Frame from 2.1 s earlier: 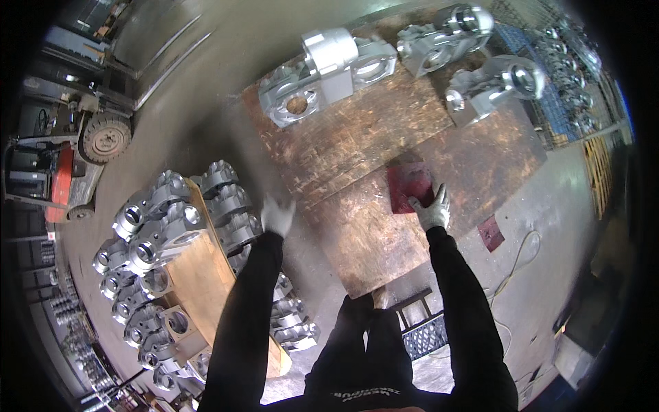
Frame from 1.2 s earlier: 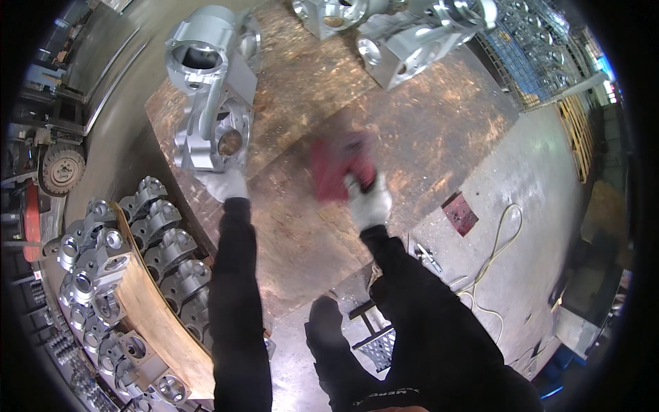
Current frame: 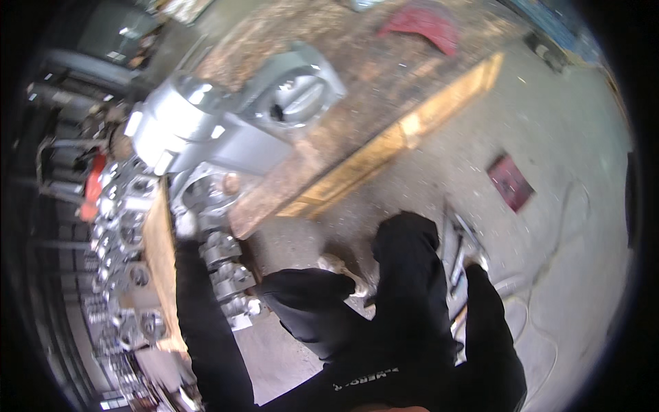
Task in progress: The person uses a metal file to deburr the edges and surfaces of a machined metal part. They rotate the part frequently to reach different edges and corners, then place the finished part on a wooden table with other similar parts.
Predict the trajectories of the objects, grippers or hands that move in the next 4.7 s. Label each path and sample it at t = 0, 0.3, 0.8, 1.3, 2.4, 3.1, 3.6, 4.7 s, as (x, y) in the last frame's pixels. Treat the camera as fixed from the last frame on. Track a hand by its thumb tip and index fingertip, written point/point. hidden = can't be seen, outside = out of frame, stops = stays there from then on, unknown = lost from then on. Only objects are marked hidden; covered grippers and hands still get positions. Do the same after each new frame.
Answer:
machined silver metal housing: (232, 134) (223, 144) (248, 126) (265, 123) (265, 126) (264, 125) (265, 129) (250, 133)
metal hand file: (463, 233) (467, 236) (457, 117) (288, 118) (293, 100) (315, 100) (335, 98) (336, 78)
left hand: (202, 199)/(194, 189) (177, 216)/(152, 213) (174, 81)/(158, 70) (202, 80)/(194, 58) (214, 102)/(212, 92) (212, 102)/(210, 96) (208, 123)/(208, 109) (157, 97)/(167, 94)
right hand: (463, 251)/(474, 249) (472, 251)/(477, 248) (445, 168)/(462, 145) (295, 155)/(280, 116) (294, 138)/(287, 104) (314, 134)/(309, 97) (332, 135)/(331, 104) (352, 125)/(343, 88)

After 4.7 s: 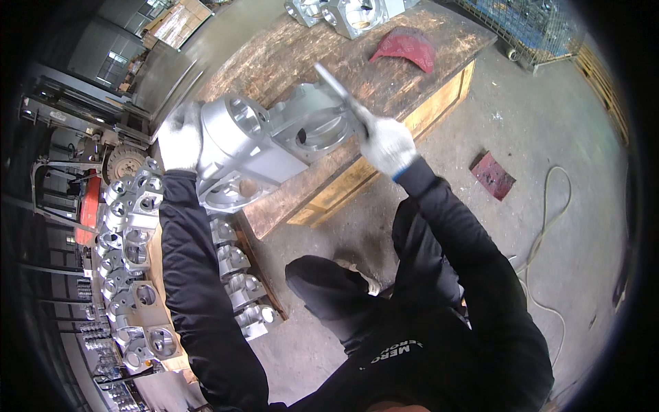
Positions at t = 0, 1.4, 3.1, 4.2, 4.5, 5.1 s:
machined silver metal housing: (268, 146) (270, 137) (266, 134) (242, 178) (237, 185) (243, 186)
metal hand file: (345, 96) (343, 89) (336, 79) (332, 83) (302, 86) (271, 113)
left hand: (195, 106)/(202, 106) (186, 115)/(195, 113) (195, 111)/(203, 114) (236, 199)/(229, 177) (246, 200)/(234, 180) (256, 213)/(245, 192)
right hand: (363, 131)/(355, 102) (365, 105)/(351, 90) (354, 92)/(344, 81) (347, 90)/(352, 92) (326, 98)/(317, 88) (288, 118)/(288, 123)

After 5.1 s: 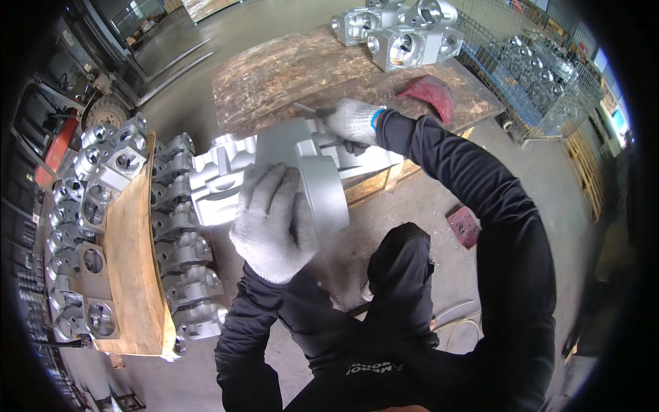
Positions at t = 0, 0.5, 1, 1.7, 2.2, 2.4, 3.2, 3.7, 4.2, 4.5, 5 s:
machined silver metal housing: (293, 167) (296, 166) (297, 138) (300, 131) (301, 131) (296, 134) (288, 132) (291, 135) (293, 136) stops
metal hand file: (312, 110) (313, 116) (316, 146) (305, 136) (312, 138) (310, 125) (294, 75) (280, 70) (308, 96) (301, 107) (305, 124)
left hand: (297, 199)/(296, 173) (284, 177)/(285, 153) (248, 71)/(247, 71) (240, 70)/(243, 76) (242, 69)/(245, 76) (243, 72)/(247, 79) (245, 74)/(249, 79) (238, 69)/(228, 54) (242, 56)/(229, 53) (236, 54)/(223, 50) (279, 72)/(269, 64)
right hand: (330, 121)/(322, 126) (329, 138)/(333, 140) (321, 182)/(316, 160) (311, 152)/(297, 165) (319, 144)/(303, 150) (321, 133)/(301, 134) (320, 95)/(303, 79) (320, 95)/(307, 84) (330, 129)/(318, 96) (312, 146)/(312, 112) (300, 156)/(306, 131)

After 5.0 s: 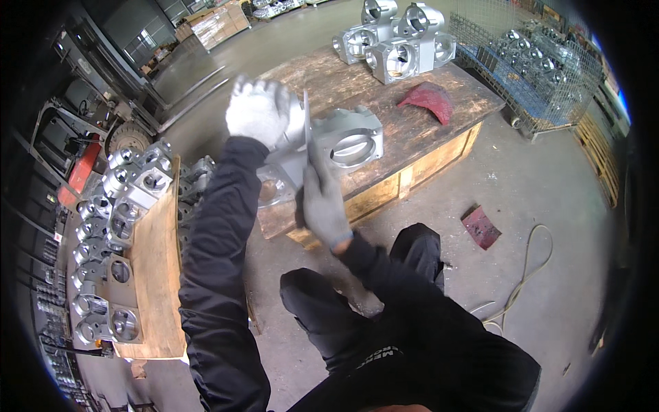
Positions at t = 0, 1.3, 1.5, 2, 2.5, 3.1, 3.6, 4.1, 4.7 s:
machined silver metal housing: (304, 149) (306, 144) (307, 142) (303, 140) (301, 140) (304, 148) (313, 145) (316, 143) (322, 135)
metal hand file: (309, 136) (313, 130) (318, 133) (311, 102) (284, 90) (288, 104) (298, 107) (310, 146) (315, 145)
left hand: (283, 94)/(275, 88) (268, 88)/(264, 80) (265, 88)/(260, 76) (254, 83)/(243, 63) (248, 78)/(226, 57) (253, 78)/(229, 59) (269, 80)/(249, 56) (297, 99)/(287, 91) (324, 68)/(326, 76)
right hand: (307, 163)/(311, 143) (328, 142)/(313, 145) (326, 133)/(319, 149) (327, 98)/(318, 114) (312, 104)/(296, 94) (325, 148)/(312, 123) (297, 156)/(302, 132) (308, 165)/(314, 145) (326, 150)/(318, 154)

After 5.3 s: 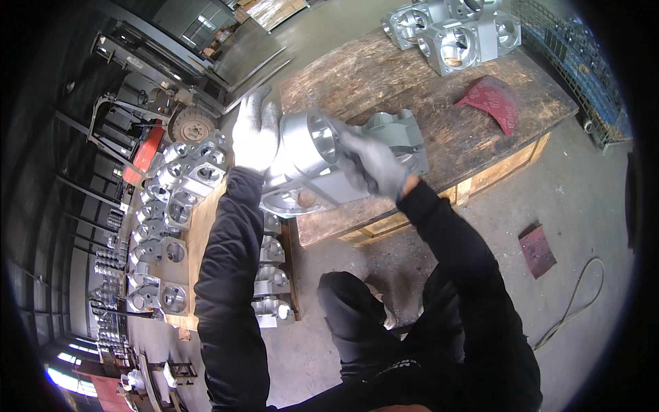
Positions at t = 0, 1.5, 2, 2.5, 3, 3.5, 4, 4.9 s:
machined silver metal housing: (329, 163) (337, 158) (340, 163) (342, 168) (341, 168) (339, 165) (332, 165) (310, 173)
metal hand file: (336, 132) (309, 132) (358, 156) (435, 156) (399, 176) (380, 173) (336, 160) (336, 110)
left hand: (270, 106)/(266, 89) (253, 119)/(234, 108) (321, 126)/(309, 108) (328, 159)/(321, 121) (332, 147)/(327, 133) (334, 148)/(339, 132) (262, 107)/(273, 110) (256, 146)/(282, 143)
right hand: (349, 135)/(335, 146) (315, 191)/(320, 158) (353, 195)/(361, 169) (420, 193)/(437, 173) (391, 208)/(392, 208) (381, 208)/(379, 200) (345, 175)/(332, 175) (345, 147)/(352, 115)

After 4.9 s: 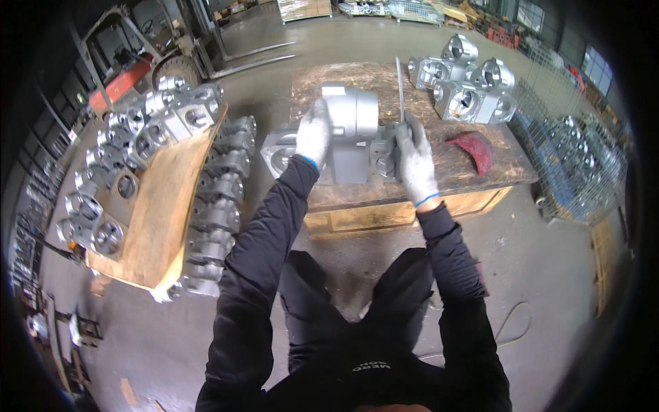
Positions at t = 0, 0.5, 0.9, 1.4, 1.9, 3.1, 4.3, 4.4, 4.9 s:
machined silver metal housing: (345, 139) (338, 185) (334, 197) (333, 197) (333, 197) (331, 197) stops
metal hand file: (402, 101) (352, 170) (354, 191) (341, 205) (353, 189) (335, 212) (356, 226) (352, 227) (340, 227)
left hand: (317, 96)/(328, 107) (344, 245)/(341, 234) (349, 264)/(350, 257) (350, 260)/(349, 253) (350, 260)/(350, 252) (348, 258)/(349, 252) (347, 249)/(347, 242) stops
right hand: (399, 127)/(406, 110) (382, 166)/(371, 158) (386, 178)/(378, 177) (378, 202)/(381, 201) (389, 178)/(388, 178) (358, 206)/(357, 203) (376, 223)/(365, 212) (374, 225)/(363, 214) (377, 224)/(374, 213)

